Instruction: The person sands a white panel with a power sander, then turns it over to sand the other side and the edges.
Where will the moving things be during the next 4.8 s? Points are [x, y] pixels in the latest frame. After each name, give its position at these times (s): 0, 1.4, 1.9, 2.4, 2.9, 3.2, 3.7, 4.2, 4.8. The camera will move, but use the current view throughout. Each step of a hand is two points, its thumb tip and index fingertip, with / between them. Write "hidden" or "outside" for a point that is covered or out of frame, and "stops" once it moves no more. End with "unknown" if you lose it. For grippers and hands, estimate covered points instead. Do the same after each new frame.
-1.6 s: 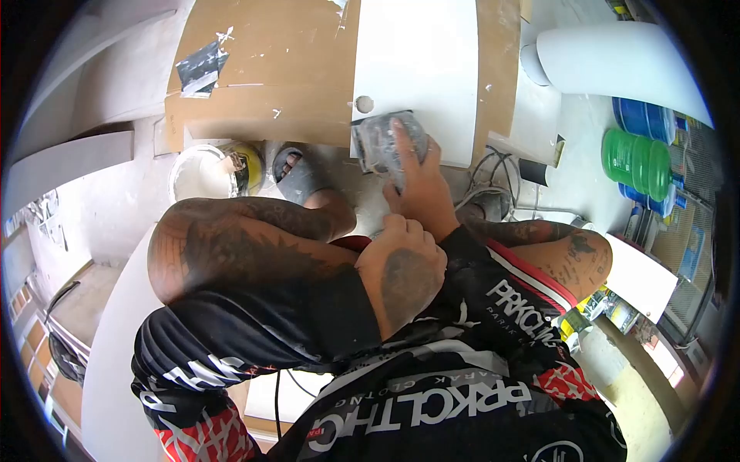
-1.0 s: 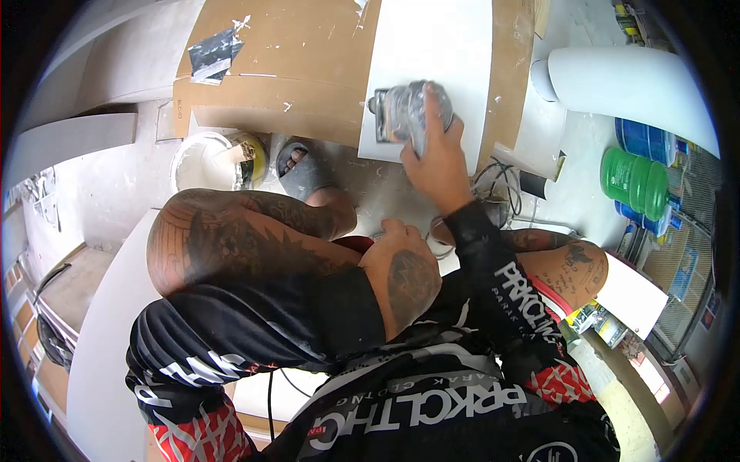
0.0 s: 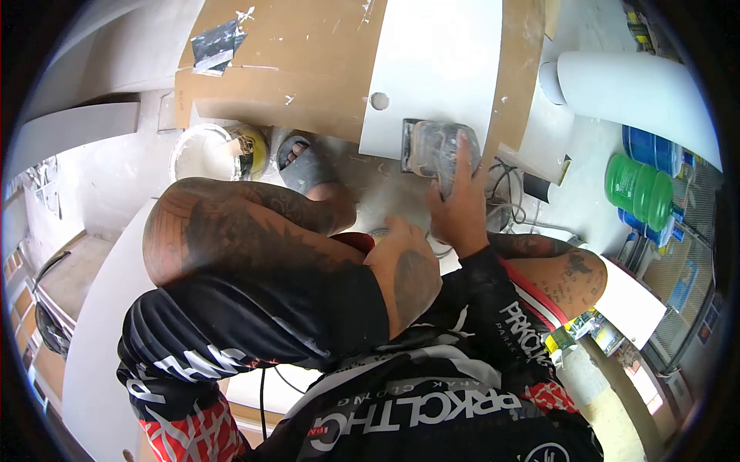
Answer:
gray corded power sander: [439, 149] [437, 27] [434, 108] outside [447, 54] [443, 94] outside outside outside
left hand: [403, 280]/[398, 268] [403, 270]/[402, 259] [412, 277]/[407, 259] [412, 267]/[412, 249] [415, 271]/[412, 252] [410, 269]/[412, 246] [430, 250]/[425, 225] [429, 238]/[422, 214] [433, 242]/[428, 220]
right hand: [438, 183]/[464, 132] [428, 44]/[462, 9] [433, 145]/[458, 89] outside [439, 82]/[472, 34] [443, 132]/[469, 77] outside outside outside

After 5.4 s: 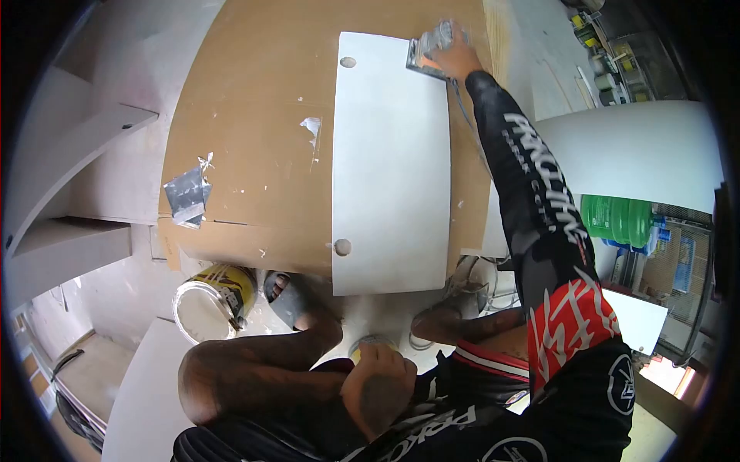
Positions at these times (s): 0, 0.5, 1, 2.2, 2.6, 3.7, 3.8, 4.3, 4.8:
gray corded power sander: [434, 51] [425, 37] [421, 35] [432, 182] [435, 90] [457, 218] [459, 251] [439, 242] [414, 291]
left hand: [400, 382]/[392, 369] [399, 373]/[392, 361] [401, 374]/[394, 362] [404, 386]/[399, 375] [399, 384]/[397, 369] [401, 386]/[402, 376] [400, 389]/[400, 376] [393, 389]/[392, 373] [387, 395]/[385, 377]
right hand: [431, 49]/[455, 19] [423, 40]/[444, 9] [411, 43]/[412, 16] [435, 209]/[454, 159] [429, 103]/[458, 61] [457, 245]/[478, 197] [456, 280]/[479, 235] [432, 258]/[456, 222] [415, 322]/[426, 282]

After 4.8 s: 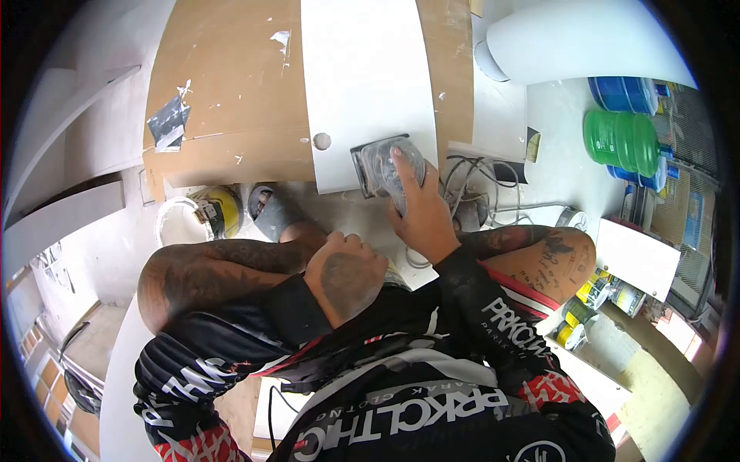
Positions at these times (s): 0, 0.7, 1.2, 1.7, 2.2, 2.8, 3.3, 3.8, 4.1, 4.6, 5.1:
gray corded power sander: [388, 166] [385, 119] [368, 15] outside [363, 84] [411, 79] [429, 146] [403, 56] [386, 15] [398, 100] [389, 47]
white rectangular panel: [370, 72] [370, 72] [370, 72] [370, 72] [370, 72] [370, 72] [360, 68] [365, 74] [366, 79] [365, 88] [363, 86]
left hand: [367, 294]/[363, 269] [364, 286]/[361, 270] [364, 274]/[359, 262] [365, 268]/[361, 259] [353, 243]/[344, 230] [371, 208]/[357, 197] [360, 172]/[369, 175] [363, 172]/[365, 172] [362, 174]/[365, 175] [344, 179]/[363, 177] [368, 172]/[367, 174]
right hand: [395, 206]/[399, 152] [390, 154]/[399, 95] [361, 34]/outside outside [359, 115]/[369, 54] [397, 101]/[420, 50] [419, 172]/[441, 119] [397, 71]/[412, 22] [385, 6]/outside [401, 123]/[402, 70] [390, 61]/[395, 13]

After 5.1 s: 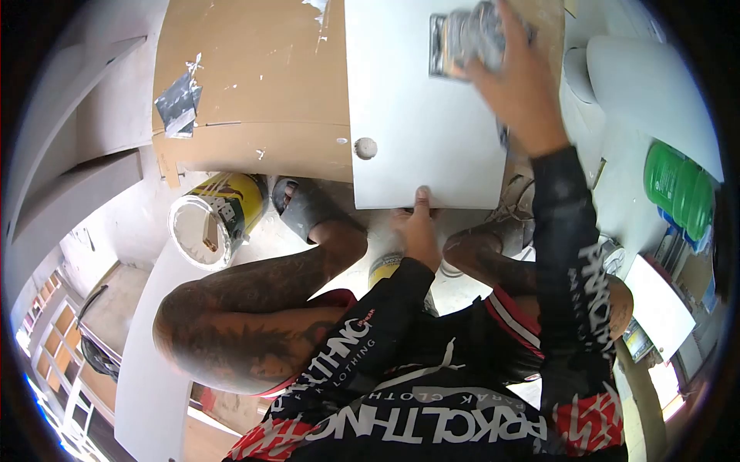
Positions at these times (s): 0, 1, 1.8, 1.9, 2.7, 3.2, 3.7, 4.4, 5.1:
gray corded power sander: [474, 42] [410, 158] [428, 143] [429, 152] outside [493, 120] [512, 95] [511, 244] [619, 284]
white rectangular panel: [425, 74] [427, 65] [426, 45] [427, 45] [433, 43] [428, 44] [429, 45] [436, 46] outside
left hand: [417, 188]/[415, 185] [375, 206]/[414, 189] [382, 191]/[407, 185] [389, 186]/[409, 182] [399, 187]/[402, 185] [393, 180]/[402, 181] [395, 179]/[407, 185] [412, 178]/[419, 176] [291, 144]/[277, 88]
right hand: [473, 62]/outside [411, 189]/[424, 121] [435, 177]/[445, 103] [438, 189]/[452, 115] outside [506, 155]/[535, 91] [521, 123]/[555, 66] [502, 263]/[548, 217] [609, 317]/[643, 285]

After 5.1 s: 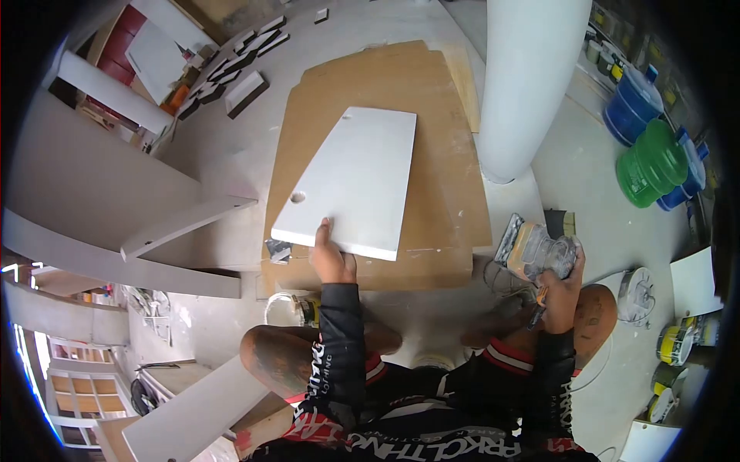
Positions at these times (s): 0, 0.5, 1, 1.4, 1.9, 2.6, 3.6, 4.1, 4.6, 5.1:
gray corded power sander: [536, 251] [525, 257] [523, 258] [523, 258] [533, 257] [460, 259] [408, 186] [411, 204] [388, 279] [388, 193]
white rectangular panel: [357, 174] [349, 161] [345, 161] [363, 110] [405, 182] [425, 214] [438, 216] stops
left hand: [328, 221]/[326, 213] [327, 201]/[319, 190] [328, 202]/[316, 191] [358, 178]/[346, 161] [412, 250]/[433, 226] [437, 308]/[442, 287] [395, 347]/[402, 316] [397, 353]/[404, 323] [392, 352]/[397, 328] [399, 333]/[401, 318]
right hand: [548, 276]/[570, 238] [538, 282]/[558, 240] [536, 281]/[555, 238] [534, 279]/[556, 238] [542, 280]/[567, 239] [467, 270]/[480, 232] [400, 181]/[414, 154] [404, 200]/[418, 168] [391, 287]/[396, 252] [379, 189]/[389, 157]

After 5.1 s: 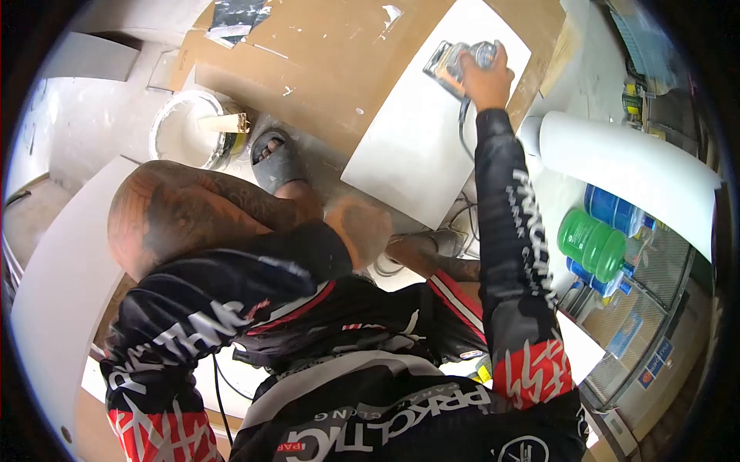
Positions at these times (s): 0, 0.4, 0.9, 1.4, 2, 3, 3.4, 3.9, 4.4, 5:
gray corded power sander: [459, 66] [429, 86] [445, 54] outside [457, 27] [528, 38] [523, 34] [493, 3] outside [531, 57]
left hand: [373, 242]/[379, 221] [359, 231]/[349, 219] [351, 214]/[348, 196] [354, 218]/[349, 199] [358, 217]/[354, 190] [355, 221]/[364, 181] [354, 224]/[362, 187] stops
right hand: [460, 56]/[499, 43] [427, 86]/[468, 63] [446, 47]/[486, 33] outside [459, 19]/[495, 7] [536, 25]/[562, 34] [531, 23]/[557, 30] outside outside [538, 47]/[562, 51]

